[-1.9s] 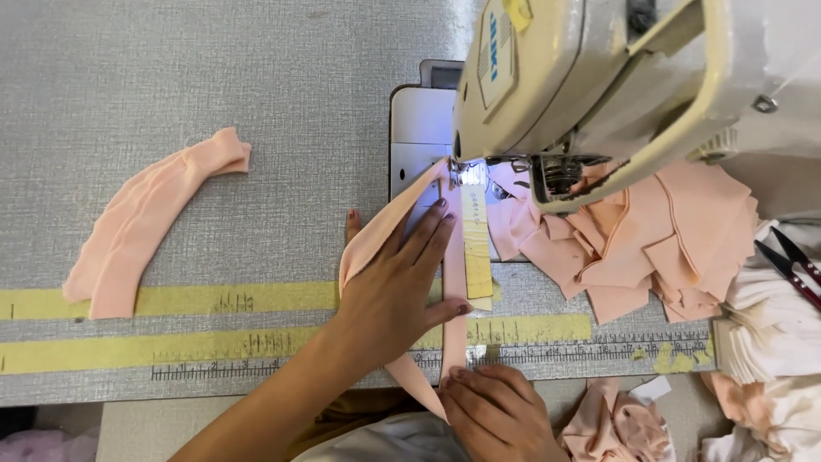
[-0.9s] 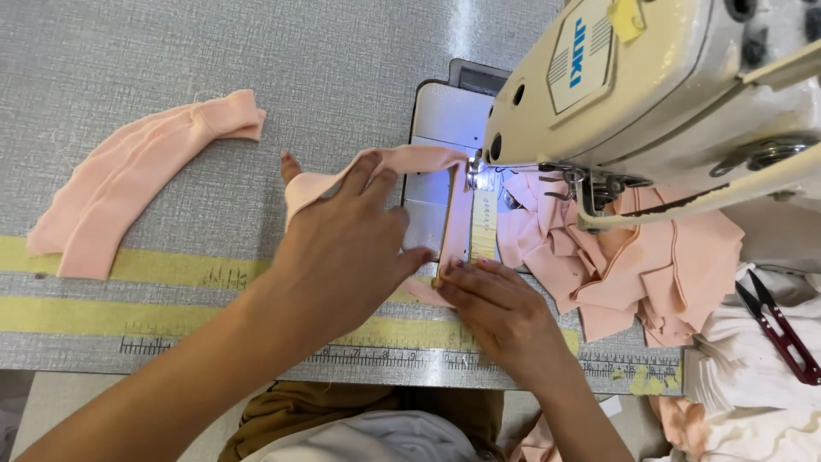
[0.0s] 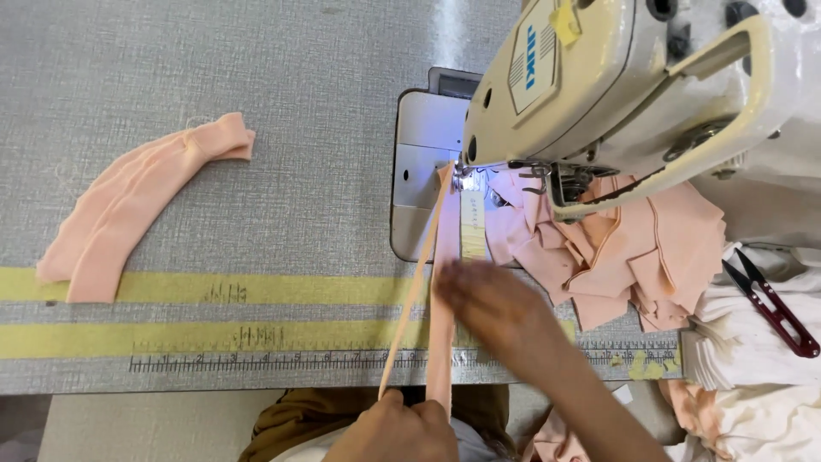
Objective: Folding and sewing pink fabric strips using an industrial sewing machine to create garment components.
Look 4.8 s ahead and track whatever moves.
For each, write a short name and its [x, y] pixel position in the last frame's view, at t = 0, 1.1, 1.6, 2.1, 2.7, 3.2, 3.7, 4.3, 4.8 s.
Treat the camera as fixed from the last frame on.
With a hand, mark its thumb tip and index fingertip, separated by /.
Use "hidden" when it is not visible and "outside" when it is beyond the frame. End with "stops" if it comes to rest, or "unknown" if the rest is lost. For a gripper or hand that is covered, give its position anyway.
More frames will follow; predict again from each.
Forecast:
pink fabric loop: [434, 289] [414, 244] [404, 216] [383, 235] [428, 256] [408, 223] [409, 216] [392, 155] [394, 142]
left hand: [410, 429]/[411, 450] [440, 310]/[433, 230] [430, 268]/[419, 197] [374, 332]/[358, 337] [416, 381]/[412, 397] [446, 250]/[438, 182] [448, 238]/[440, 167] [441, 200]/[418, 130] [439, 131]/[394, 117]
right hand: [449, 311]/[435, 289] [439, 366]/[435, 356] [437, 328]/[429, 311] [450, 270]/[434, 257] [452, 319]/[431, 301] [441, 328]/[426, 310] [447, 318]/[430, 301] [448, 250]/[426, 237] [441, 233]/[427, 214]

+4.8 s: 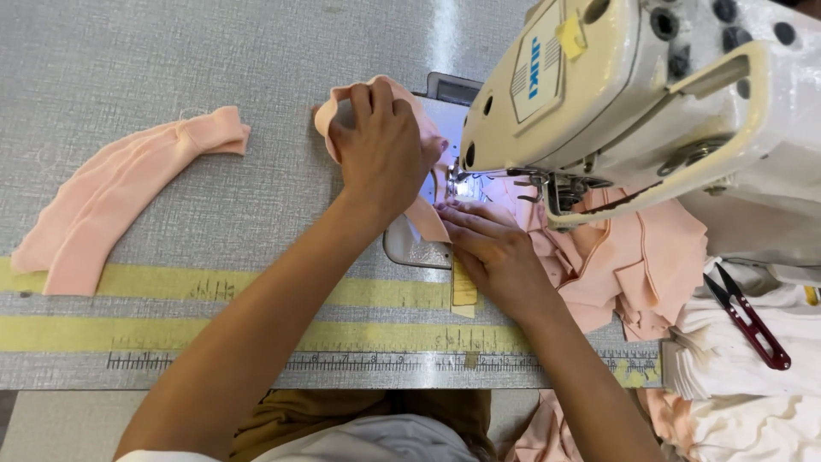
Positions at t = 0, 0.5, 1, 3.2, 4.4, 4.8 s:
pink fabric loop: [398, 148] [416, 150] [337, 170] [176, 156] stops
pink fabric loop: hidden hidden hidden hidden [445, 326] [423, 343]
red-handled thread snips: [748, 318] [732, 313] [761, 361] [754, 296] [785, 323] [516, 325]
left hand: [442, 138]/[397, 122] [452, 136]/[433, 120] [336, 190]/[287, 190] outside [406, 334]/[420, 324] [403, 331]/[413, 340]
right hand: [442, 240]/[429, 221] [720, 315]/[731, 295] [788, 359]/[772, 311] [732, 280]/[740, 277] [775, 339]/[800, 323] [547, 347]/[546, 321]

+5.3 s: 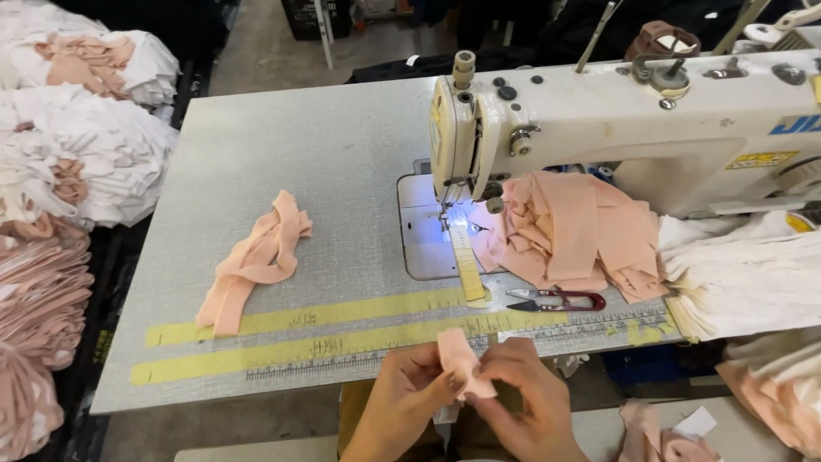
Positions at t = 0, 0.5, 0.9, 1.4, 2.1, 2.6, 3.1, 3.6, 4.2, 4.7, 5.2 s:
pink fabric loop: [462, 366] [431, 333] [462, 344] [474, 344] [482, 337] [476, 360] [477, 365] [489, 342] [497, 357] [449, 341] [450, 351]
left hand: [462, 366]/[473, 371] [428, 334]/[428, 325] [449, 325]/[452, 335] [443, 309]/[444, 337] [466, 342]/[457, 342] [446, 380]/[427, 420] [427, 422]/[396, 431] [440, 331]/[466, 368] [460, 346]/[455, 351] [463, 339]/[459, 337] [468, 357]/[460, 350]
right hand: [467, 391]/[477, 374] [447, 338]/[444, 341] [481, 312]/[477, 323] [488, 340]/[492, 352] [513, 385]/[551, 395] [536, 385]/[554, 415] [482, 374]/[537, 403] [522, 383]/[547, 394] [496, 380]/[547, 378] [476, 351]/[478, 339] [469, 359]/[473, 360]

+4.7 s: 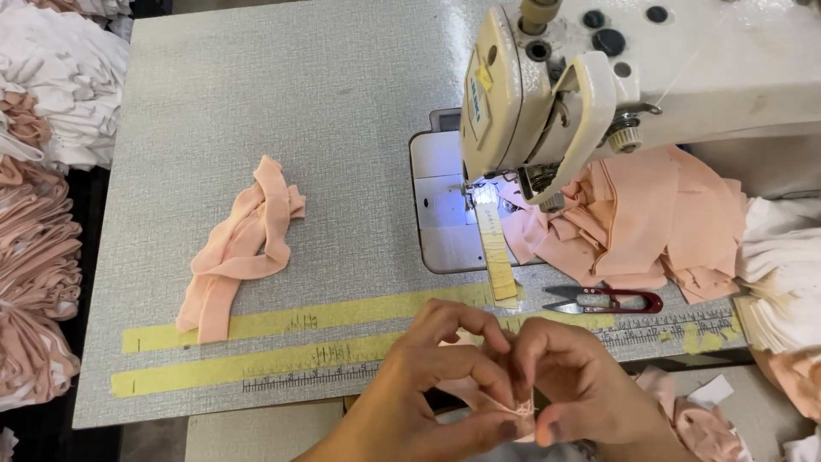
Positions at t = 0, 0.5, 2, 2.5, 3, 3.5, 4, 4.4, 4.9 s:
pink fabric loop: [500, 404] [501, 414] [513, 402] [524, 419] [511, 411] [515, 402] [416, 411] [435, 266] [448, 232]
left hand: [526, 421]/[517, 408] [528, 432]/[516, 419] [496, 445]/[486, 435] [504, 460]/outside [481, 431]/[483, 429] [476, 414]/[480, 417] [428, 358]/[434, 376] [452, 208]/[447, 216] [471, 177]/[467, 182]
right hand: [539, 425]/[531, 386] [528, 433]/[526, 415] [551, 432]/[567, 426] outside/[594, 453] [550, 435]/[554, 433] [561, 412]/[565, 415] unknown

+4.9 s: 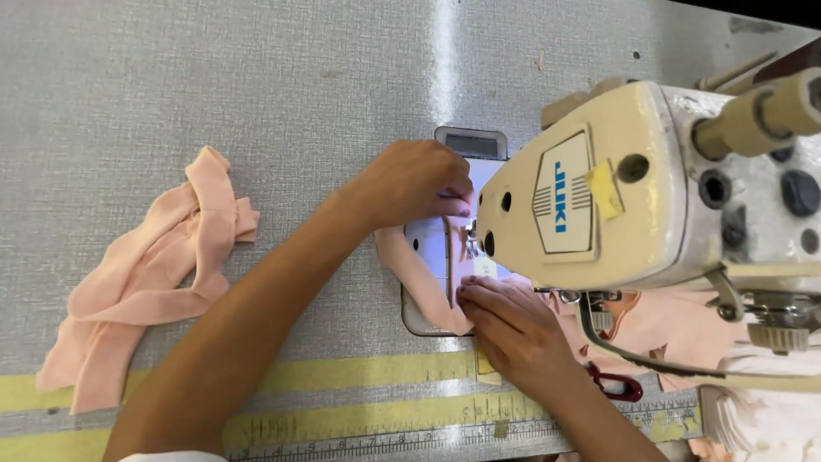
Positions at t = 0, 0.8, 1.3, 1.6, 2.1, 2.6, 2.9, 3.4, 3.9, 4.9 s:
pink fabric loop: [430, 272] [437, 271] [437, 271] [438, 271] [438, 255] [424, 239] [399, 306] [355, 258] [399, 353] [423, 358]
left hand: [467, 209]/[459, 212] [466, 216]/[457, 214] [464, 213]/[453, 214] [461, 208]/[452, 213] [460, 195]/[454, 198] [455, 334]/[433, 309] [389, 376]/[364, 369] [315, 287]/[324, 281] outside outside
right hand: [474, 311]/[457, 307] [475, 320]/[463, 318] [477, 317]/[466, 321] [475, 317]/[466, 320] [474, 305]/[466, 306] [473, 318]/[462, 315] [457, 319]/[444, 312] [467, 310]/[450, 302] [460, 312]/[446, 302] [451, 406]/[453, 408]

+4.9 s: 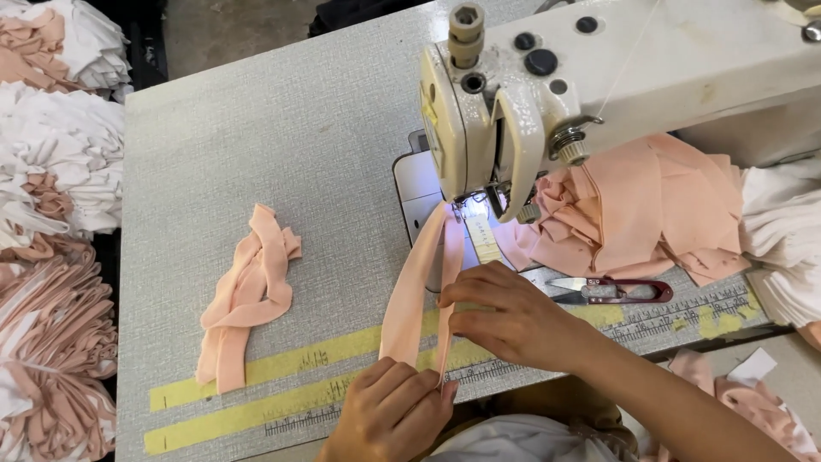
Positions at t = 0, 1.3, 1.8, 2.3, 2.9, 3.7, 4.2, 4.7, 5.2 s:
pink fabric loop: [421, 295] [439, 273] [435, 275] [425, 261] [408, 225] [392, 261] [403, 260] [384, 251] [390, 264]
left hand: [455, 383]/[434, 404] [495, 333]/[471, 272] [500, 337]/[463, 268] [494, 313]/[454, 248] [477, 257]/[435, 203] [355, 316]/[365, 322] [381, 320]/[391, 317] [344, 288]/[339, 268] [359, 313]/[352, 311]
right hand: [454, 327]/[459, 330] [497, 376]/[489, 372] [492, 381]/[493, 380] [482, 357]/[483, 355] [475, 296]/[474, 297] [471, 247]/[460, 249] [471, 242]/[462, 243] stops

